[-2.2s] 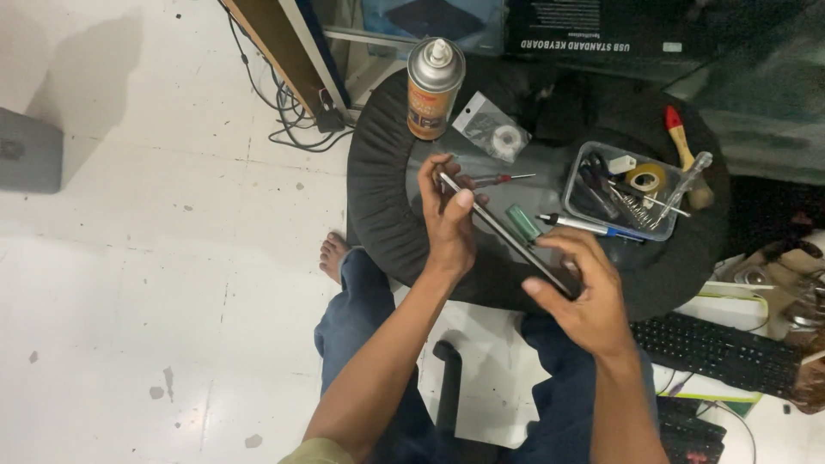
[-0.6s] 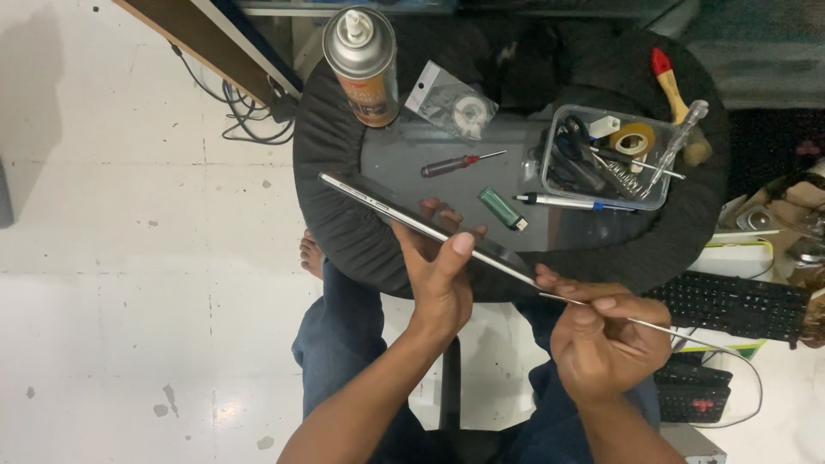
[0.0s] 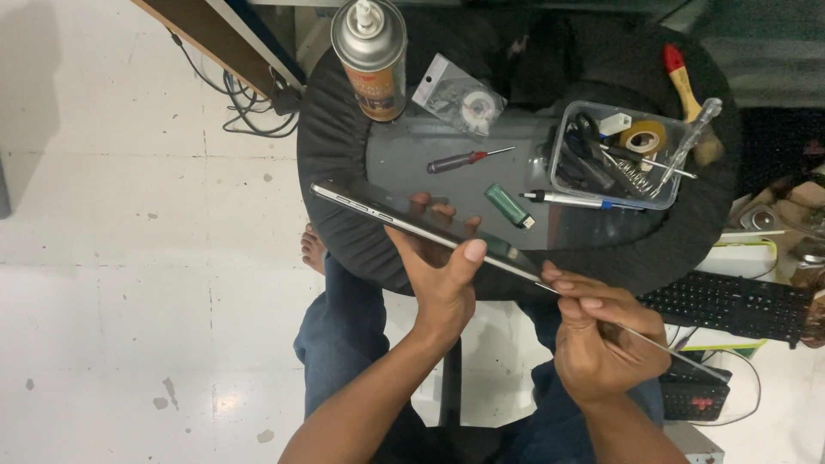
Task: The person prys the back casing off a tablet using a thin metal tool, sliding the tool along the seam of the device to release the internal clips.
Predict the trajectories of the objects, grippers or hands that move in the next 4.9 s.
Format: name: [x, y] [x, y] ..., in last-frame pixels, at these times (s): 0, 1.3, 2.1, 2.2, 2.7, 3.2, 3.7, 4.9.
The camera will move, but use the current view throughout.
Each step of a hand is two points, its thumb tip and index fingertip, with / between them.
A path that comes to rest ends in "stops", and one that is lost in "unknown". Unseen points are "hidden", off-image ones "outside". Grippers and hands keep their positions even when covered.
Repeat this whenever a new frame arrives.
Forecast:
black tablet with silver edge: [428, 232] [437, 232] [451, 232] [446, 232] [432, 233] [440, 229] [449, 222] [444, 207]
thin metal pry tool: [632, 333] [596, 292] [623, 302] [620, 301] [638, 325] [611, 330] [618, 311] [568, 268]
left hand: [476, 243]/[414, 200] [506, 237]/[376, 213] [500, 242]/[391, 199] [492, 242]/[392, 196] [478, 244]/[396, 193] [482, 223]/[382, 212] [522, 245]/[400, 202] [491, 202]/[411, 198]
right hand: [560, 298]/[582, 303] [535, 271]/[544, 271] [548, 277]/[568, 280] [556, 281]/[577, 286] [565, 302]/[594, 304] [544, 281]/[570, 293] [561, 266]/[579, 278] [523, 232]/[533, 238]

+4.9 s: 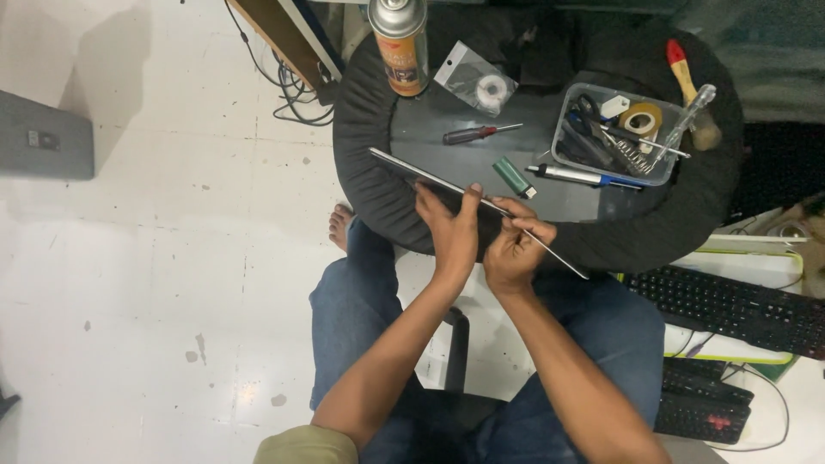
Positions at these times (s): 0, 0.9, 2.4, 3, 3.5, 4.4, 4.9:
thin metal pry tool: [549, 250] [563, 251] [576, 245] [575, 246] [575, 245] [566, 248] [537, 276]
left hand: [482, 185]/[414, 183] [495, 226]/[503, 218] [503, 227]/[507, 220] [504, 225]/[507, 217] [498, 229]/[504, 225] stops
right hand: [509, 214]/[519, 221] [517, 224]/[526, 232] [528, 225]/[539, 230] [537, 227]/[543, 234] [526, 224]/[533, 232] [517, 227]/[524, 233] [510, 240]/[517, 247]

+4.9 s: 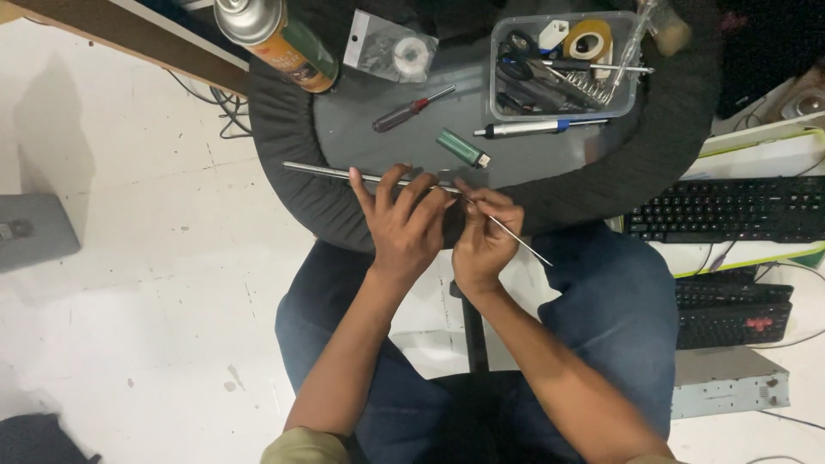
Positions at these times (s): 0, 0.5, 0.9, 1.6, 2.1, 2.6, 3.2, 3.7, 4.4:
black tablet with silver edge: [374, 180] [371, 184] [372, 177] [359, 176] [352, 178] stops
thin metal pry tool: [508, 232] [511, 188] [500, 225] [483, 227] [500, 202] [489, 220] [490, 206] [489, 193] [486, 191]
left hand: [452, 194]/[452, 190] [445, 194]/[447, 197] [449, 188]/[448, 185] [433, 193]/[432, 179] [416, 193]/[425, 184] [417, 193]/[426, 179] [422, 190]/[426, 174] [421, 193]/[424, 177] [416, 190]/[422, 182]
right hand: [471, 201]/[480, 207] [466, 188]/[472, 192] [470, 192]/[472, 204] [451, 193]/[457, 202] [448, 190]/[454, 194] [443, 192]/[449, 196] [445, 187]/[449, 192] [442, 185]/[446, 192] [437, 188]/[440, 189]

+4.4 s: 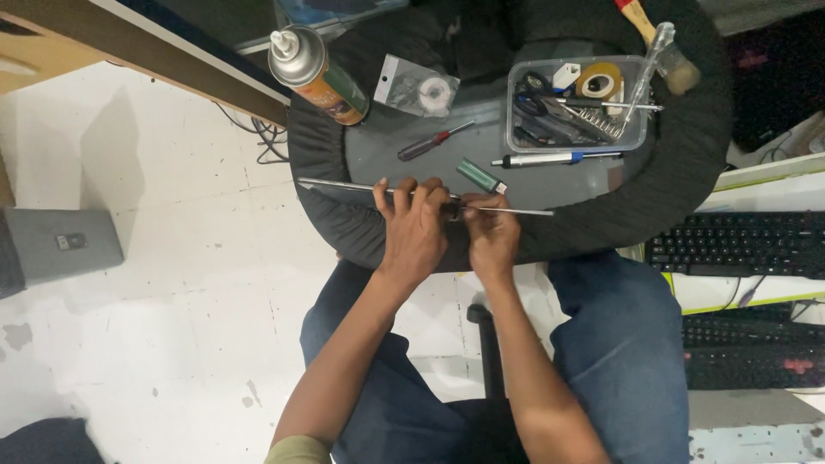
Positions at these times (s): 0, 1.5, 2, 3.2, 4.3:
black tablet with silver edge: [382, 193] [437, 213] [421, 216] [433, 221] [425, 227]
thin metal pry tool: [508, 210] [504, 230] [479, 235] [506, 184] [490, 214]
left hand: [442, 208]/[449, 199] [461, 205]/[405, 214] [449, 210]/[393, 216] [412, 217]/[389, 224] [414, 224]/[390, 231]
right hand: [461, 207]/[464, 208] [454, 202]/[458, 212] [437, 208]/[439, 218] [449, 205]/[446, 200] [427, 215]/[432, 221]

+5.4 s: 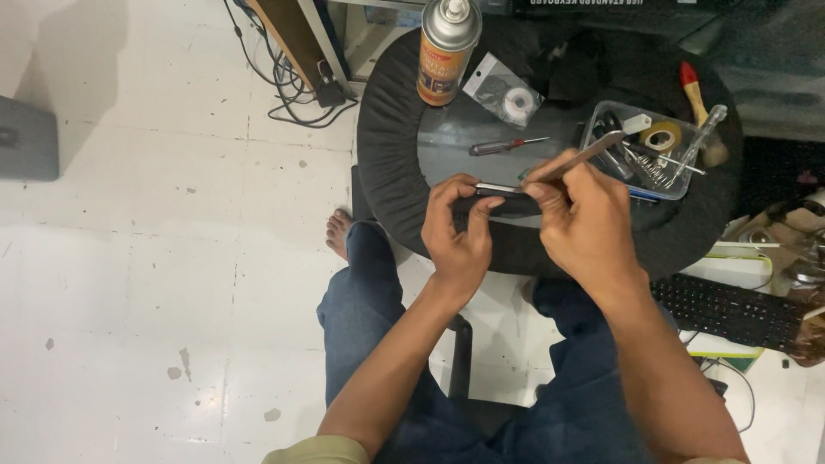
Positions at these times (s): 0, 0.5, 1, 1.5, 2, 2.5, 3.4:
black tablet with silver edge: [500, 198] [500, 199] [508, 198] [511, 198] [513, 193] [516, 194] [514, 199]
thin metal pry tool: [574, 159] [565, 170] [588, 208] [596, 190] [614, 166] [627, 176] [610, 146]
right hand: [522, 175]/[529, 187] [525, 180]/[529, 193] [545, 183]/[541, 200] [544, 175]/[545, 190] [549, 171]/[552, 178] [559, 174]/[561, 181] [553, 174]/[549, 174]

